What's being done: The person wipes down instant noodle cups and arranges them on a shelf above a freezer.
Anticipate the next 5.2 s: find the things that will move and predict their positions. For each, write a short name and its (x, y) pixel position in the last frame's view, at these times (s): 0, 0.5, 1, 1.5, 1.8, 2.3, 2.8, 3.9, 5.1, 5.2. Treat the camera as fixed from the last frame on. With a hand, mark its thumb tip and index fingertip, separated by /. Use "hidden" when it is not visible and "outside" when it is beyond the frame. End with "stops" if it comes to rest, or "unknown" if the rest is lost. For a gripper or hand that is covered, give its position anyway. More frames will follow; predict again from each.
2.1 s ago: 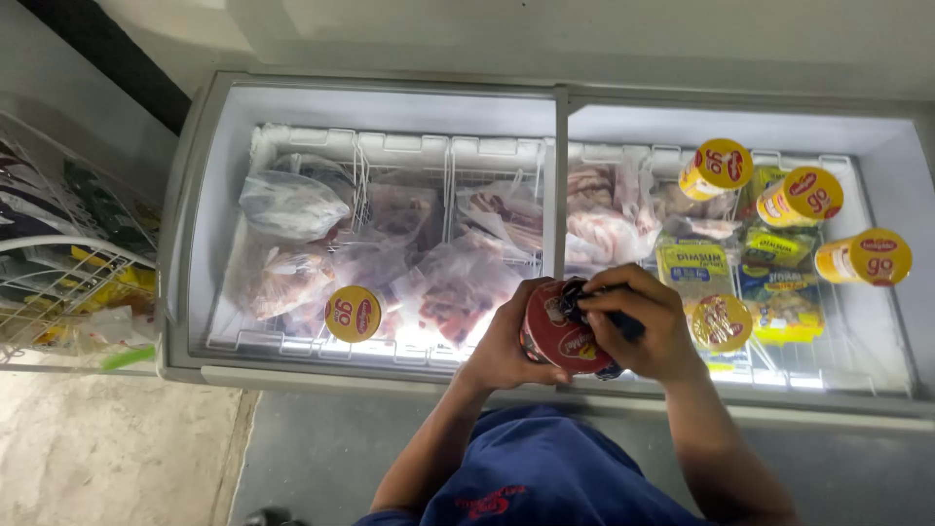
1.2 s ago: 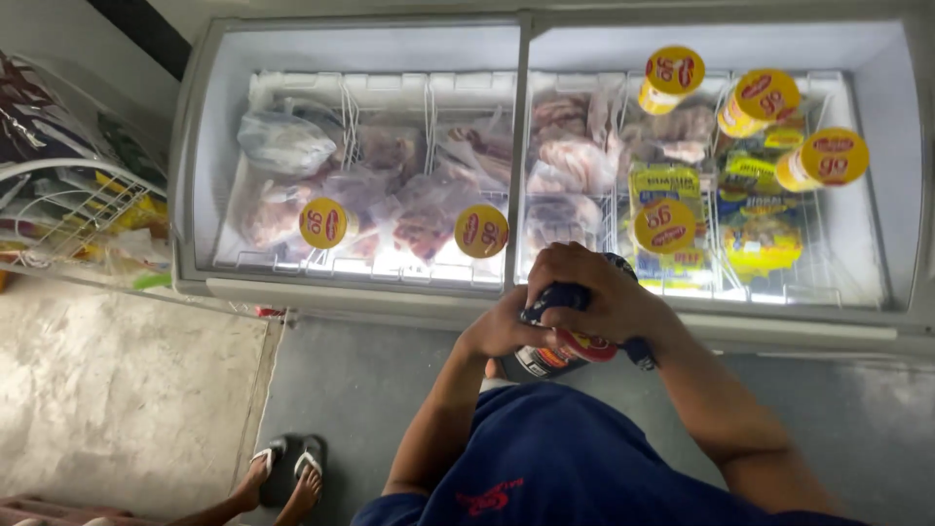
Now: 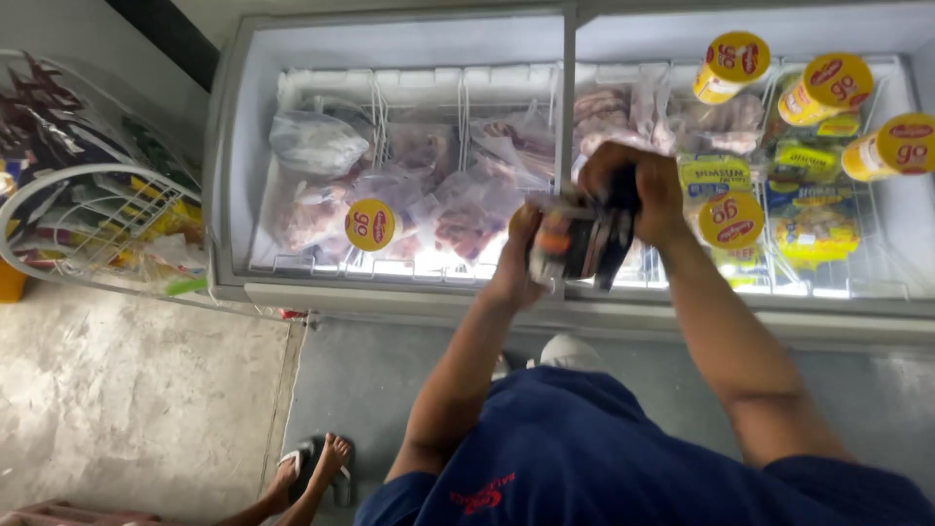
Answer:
black noodle cup with red lid: (567, 241) (603, 179) (621, 146) (644, 144) (625, 204) (626, 214) (639, 213) (650, 226) (640, 240) (641, 243)
navy patterned cloth: (615, 226) (654, 143) (678, 104) (700, 97) (660, 133) (664, 179) (693, 185) (696, 189) (681, 182) (686, 184)
left hand: (525, 209)/(566, 195) (572, 134)/(606, 127) (633, 129)/(617, 117) (663, 140)/(599, 65) (621, 187)/(616, 159) (632, 207)/(628, 179) (652, 207)/(650, 182) (653, 199)/(644, 191) (623, 217)/(626, 206) (625, 223)/(629, 208)
right hand: (644, 172)/(597, 181) (628, 163)/(632, 133) (644, 130)/(632, 72) (705, 98)/(625, 70) (638, 190)/(629, 130) (640, 215)/(642, 161) (662, 213)/(669, 174) (671, 207)/(655, 179) (674, 219)/(633, 182) (688, 230)/(642, 187)

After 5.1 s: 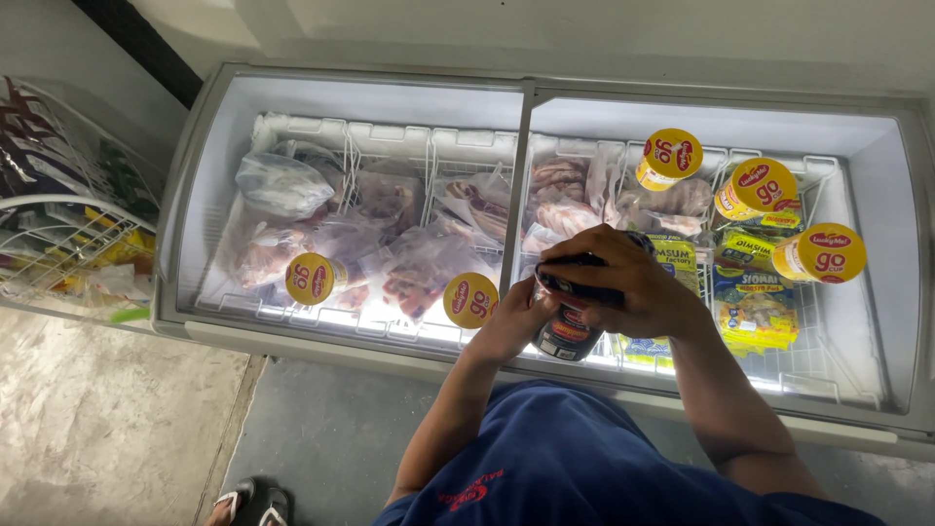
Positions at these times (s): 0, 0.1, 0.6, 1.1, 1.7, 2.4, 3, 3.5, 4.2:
black noodle cup with red lid: (571, 319) (571, 323) (536, 259) (543, 252) (548, 264) (556, 339) (530, 331) (485, 303) (423, 291)
navy patterned cloth: (590, 281) (591, 285) (616, 287) (588, 277) (594, 276) (581, 320) (561, 312) (541, 312) (471, 299)
left hand: (553, 296)/(566, 281) (555, 303)/(568, 284) (559, 298)/(519, 235) (579, 305)/(511, 229) (554, 295)/(535, 257) (549, 317)/(554, 300) (530, 323)/(539, 305) (475, 291)/(505, 270) (407, 284)/(440, 255)
right hand: (579, 317)/(547, 272) (587, 332)/(551, 280) (608, 278)/(607, 257) (600, 257)/(596, 221) (613, 228)/(598, 213) (576, 340)/(543, 284) (549, 320)/(512, 278) (495, 255)/(499, 258) (426, 246)/(430, 239)

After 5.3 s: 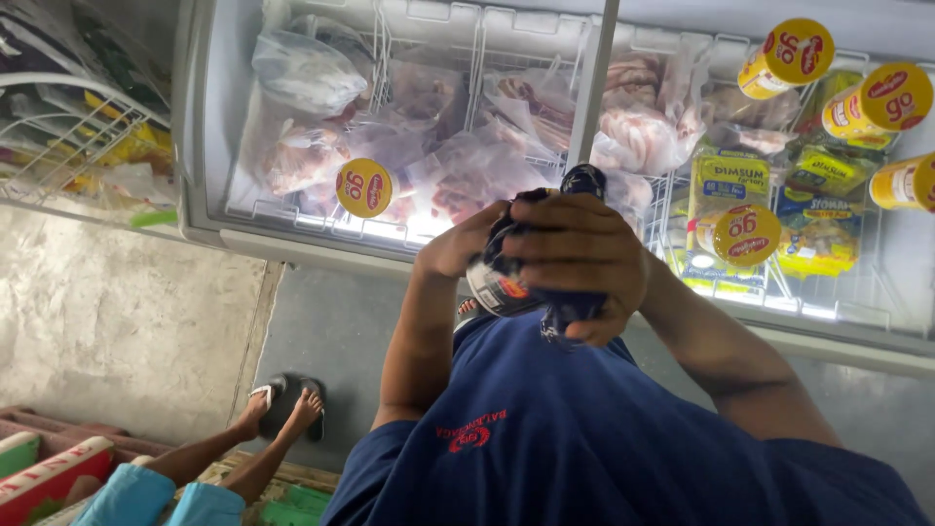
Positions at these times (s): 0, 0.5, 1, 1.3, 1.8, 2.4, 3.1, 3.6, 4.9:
black noodle cup with red lid: (504, 275) (629, 197) (646, 201) (640, 235) (569, 147) (585, 171) (535, 173) (544, 195) (688, 203)
navy patterned cloth: (567, 263) (678, 234) (666, 270) (685, 257) (626, 242) (630, 260) (579, 233) (573, 229) (776, 193)
left hand: (501, 241)/(526, 218) (655, 258)/(585, 154) (675, 228)/(632, 149) (656, 263)/(616, 170) (570, 174)/(572, 182) (560, 186)/(592, 173) (512, 199)/(541, 176) (530, 211)/(555, 191) (716, 221)/(689, 187)
right hand: (562, 332)/(518, 273) (716, 176)/(639, 153) (688, 178)/(653, 154) (659, 184)/(631, 168) (634, 207)/(638, 169) (650, 232)/(640, 217) (608, 192)/(607, 164) (603, 209)/(605, 192) (763, 242)/(799, 150)

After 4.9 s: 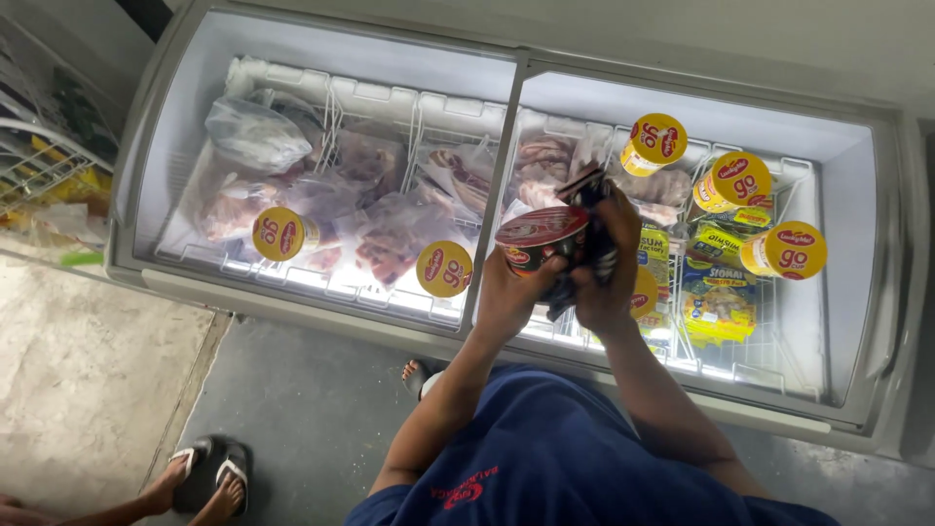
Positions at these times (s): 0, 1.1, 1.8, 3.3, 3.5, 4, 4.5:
black noodle cup with red lid: (542, 245) (499, 243) (470, 262) (538, 242) (527, 204) (576, 243) (470, 182)
navy patterned cloth: (590, 234) (537, 292) (505, 218) (575, 207) (587, 203) (569, 185) (515, 215)
left hand: (561, 261)/(546, 233) (500, 261)/(461, 205) (459, 326)/(454, 210) (560, 296)/(532, 226) (566, 245)/(487, 177) (578, 309)/(556, 194) (466, 230)/(464, 157)
right hand: (580, 275)/(608, 201) (569, 233)/(536, 221) (536, 246)/(518, 162) (616, 223)/(560, 183) (585, 257)/(588, 180) (621, 223)/(571, 175) (477, 263)/(533, 169)

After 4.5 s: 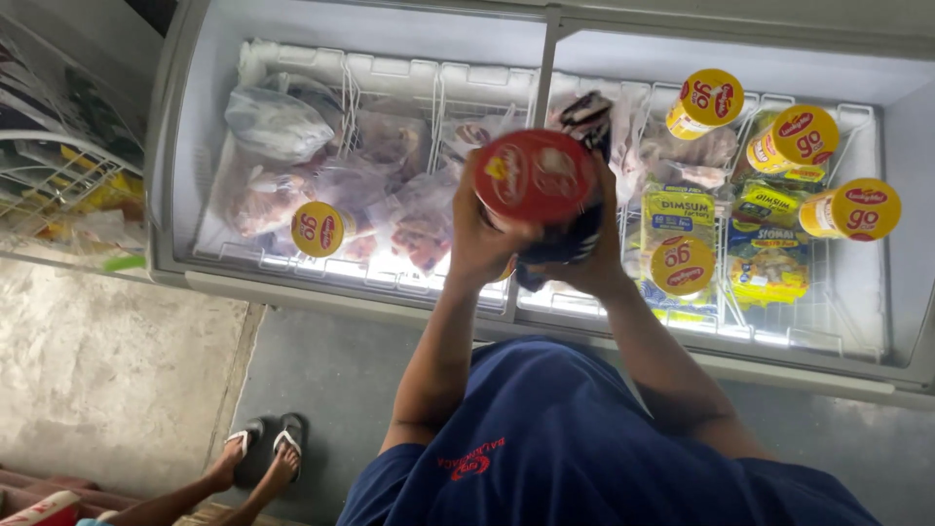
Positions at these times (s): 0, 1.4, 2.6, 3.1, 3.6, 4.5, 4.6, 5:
black noodle cup with red lid: (533, 183) (507, 168) (574, 209) (545, 221) (546, 226) (561, 223) (578, 239) (554, 217)
navy patterned cloth: (579, 212) (538, 147) (615, 170) (597, 171) (596, 174) (603, 210) (636, 189) (614, 210)
left hand: (537, 239)/(519, 152) (497, 231)/(508, 161) (597, 213)/(566, 167) (586, 238)/(550, 180) (580, 245)/(560, 180) (601, 245)/(548, 182) (608, 275)/(569, 205) (538, 242)/(534, 203)
right hand: (542, 267)/(595, 158) (520, 190)/(544, 105) (639, 190)/(595, 179) (614, 192)/(590, 183) (566, 217)/(557, 203) (599, 241)/(598, 216) (655, 207)/(624, 187) (607, 270)/(608, 199)

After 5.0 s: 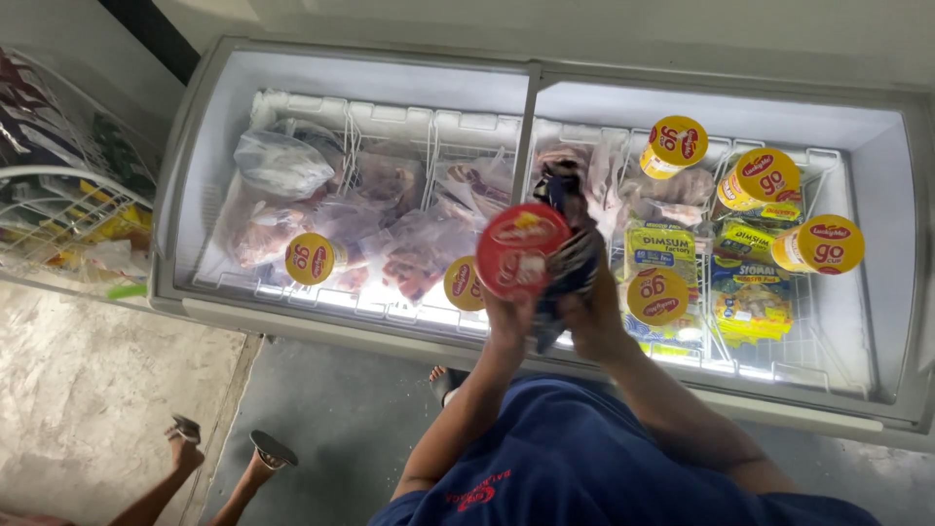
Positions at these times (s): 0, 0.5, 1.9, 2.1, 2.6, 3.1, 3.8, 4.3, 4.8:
black noodle cup with red lid: (524, 253) (597, 309) (595, 291) (568, 269) (514, 224) (509, 143) outside outside outside
navy patterned cloth: (571, 245) (609, 254) (605, 223) (586, 220) (556, 275) (546, 272) (546, 272) hidden hidden
left hand: (506, 276)/(509, 240) (584, 366)/(568, 251) (551, 312)/(571, 261) (532, 277)/(546, 249) (511, 245)/(492, 223) (494, 199)/(468, 131) outside outside outside
right hand: (564, 301)/(570, 236) (652, 235)/(598, 229) (639, 237)/(625, 224) (613, 231)/(581, 228) (552, 258)/(587, 210) (529, 189)/(562, 130) outside outside outside

